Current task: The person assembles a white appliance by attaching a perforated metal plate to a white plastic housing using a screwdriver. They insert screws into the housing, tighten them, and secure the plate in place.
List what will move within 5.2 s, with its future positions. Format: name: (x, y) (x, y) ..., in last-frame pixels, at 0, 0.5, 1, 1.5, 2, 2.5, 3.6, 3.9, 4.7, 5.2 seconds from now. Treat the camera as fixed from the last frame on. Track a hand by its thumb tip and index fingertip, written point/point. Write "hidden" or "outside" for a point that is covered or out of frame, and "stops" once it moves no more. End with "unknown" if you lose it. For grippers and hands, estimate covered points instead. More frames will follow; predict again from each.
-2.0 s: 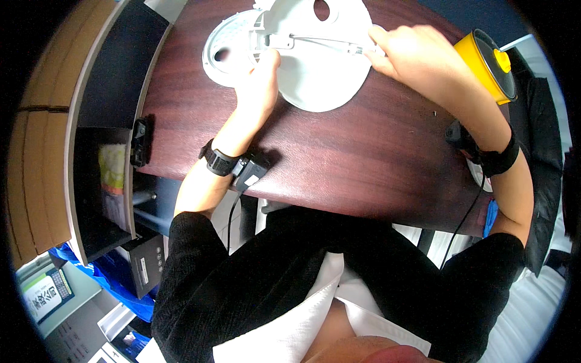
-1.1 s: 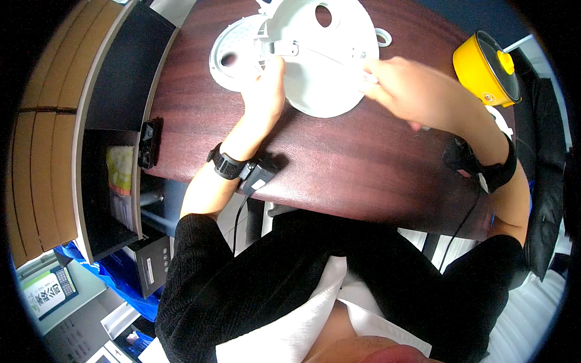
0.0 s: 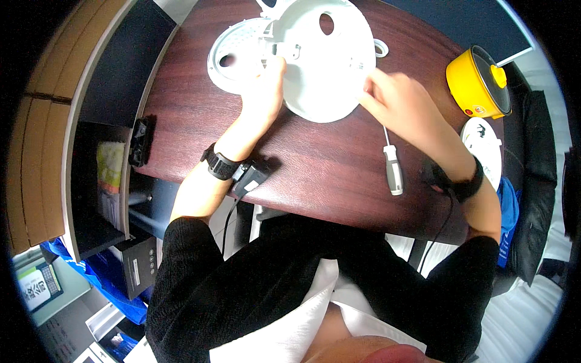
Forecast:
grey and white screwdriver: (389, 152) (389, 152) (389, 152) (389, 152) (389, 152) (389, 152) (389, 152) (389, 152) (389, 152) (430, 132)
small metal screw: (298, 46) hidden hidden hidden hidden (303, 47) (368, 59) (436, 129) hidden hidden
left hand: (283, 59)/(278, 40) (286, 59)/(277, 40) (285, 61)/(284, 46) (286, 61)/(287, 46) (288, 61)/(286, 44) (287, 61)/(287, 47) (293, 62)/(284, 46) (278, 61)/(280, 48) (268, 66)/(274, 49) (265, 66)/(264, 40)
right hand: (360, 92)/(372, 86) (306, 50)/(310, 42) (308, 51)/(302, 42) (304, 52)/(303, 42) (303, 48)/(308, 41) (308, 50)/(315, 42) (371, 63)/(377, 57) (439, 130)/(443, 136) (408, 135)/(416, 145) (425, 125)/(418, 131)

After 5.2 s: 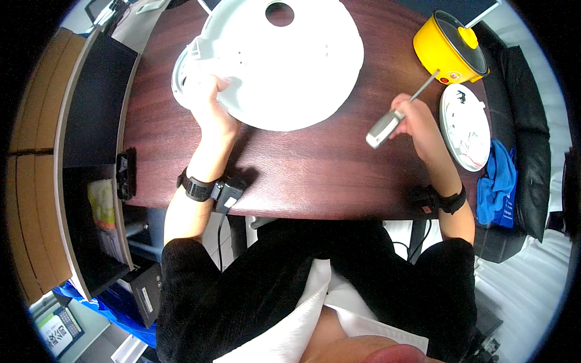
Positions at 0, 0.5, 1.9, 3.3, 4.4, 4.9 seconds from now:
white plastic housing: (281, 60) (302, 60) (292, 61) (292, 63) (289, 60) (286, 59)
grey and white screwdriver: (402, 109) (388, 81) (396, 56) (359, 78) (362, 77) (371, 72)
left hand: (220, 81)/(216, 55) (229, 74)/(228, 52) (232, 59)/(261, 42) (244, 81)/(262, 51) (253, 92)/(260, 53) (258, 106)/(263, 58)
right hand: (396, 103)/(391, 111) (378, 63)/(370, 70) (392, 66)/(381, 39) (364, 70)/(351, 82) (367, 76)/(362, 100) (371, 81)/(378, 97)

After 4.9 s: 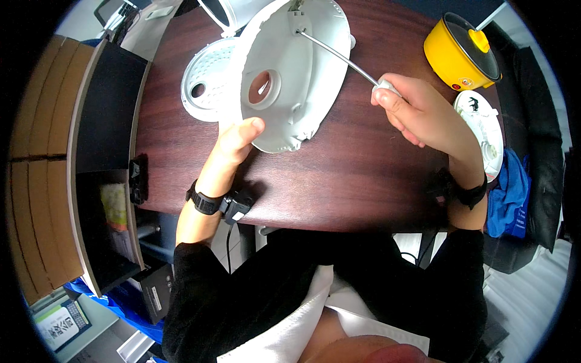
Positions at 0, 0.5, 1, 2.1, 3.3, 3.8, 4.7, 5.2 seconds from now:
white plastic housing: (289, 73) (299, 83) (281, 69) (284, 69) (282, 72) (287, 75) (285, 71) (279, 69)
grey and white screwdriver: (377, 84) (403, 80) (367, 95) (372, 96) (375, 92) (394, 73) (383, 83) (379, 82)
small metal screw: (299, 32) (318, 49) (295, 27) (299, 27) (296, 28) (303, 37) (295, 31) (291, 27)
left hand: (259, 124)/(268, 70) (256, 132)/(258, 72) (241, 120)/(238, 71) (254, 139)/(248, 81) (248, 105)/(248, 72) (262, 141)/(253, 98) (266, 141)/(253, 94) (224, 126)/(223, 87)
right hand: (377, 94)/(385, 110) (404, 94)/(412, 77) (369, 92)/(360, 120) (376, 87)/(364, 122) (381, 85)/(372, 120) (394, 88)/(403, 77) (381, 92)/(387, 100) (377, 91)/(385, 107)

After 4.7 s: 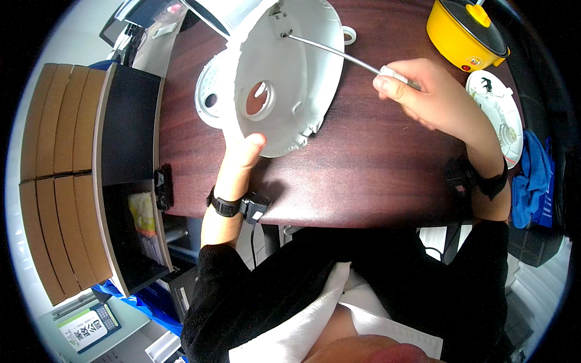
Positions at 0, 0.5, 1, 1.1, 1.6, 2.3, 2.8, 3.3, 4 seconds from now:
white plastic housing: (284, 74) (281, 73) (284, 75) (285, 76) (279, 72) (283, 73) (266, 72) (270, 74) (264, 77)
grey and white screwdriver: (378, 73) (373, 72) (382, 59) (386, 54) (376, 77) (384, 52) (408, 106) (369, 119) (369, 119)
small metal screw: (283, 35) (278, 32) (290, 38) (294, 38) (283, 32) (290, 33) (252, 33) (255, 33) (268, 29)
left hand: (272, 144)/(259, 99) (234, 134)/(232, 96) (269, 138)/(259, 98) (270, 135)/(259, 96) (246, 114)/(245, 79) (247, 124)/(249, 74) (224, 100)/(238, 62) (242, 93)/(256, 65) (248, 88)/(256, 59)
right hand: (378, 82)/(388, 90) (372, 81)/(387, 97) (387, 78)/(404, 64) (391, 71)/(408, 54) (379, 66)/(398, 110) (393, 71)/(411, 66) (402, 113)/(423, 122) (334, 59)/(351, 59) (270, 33)/(276, 25)

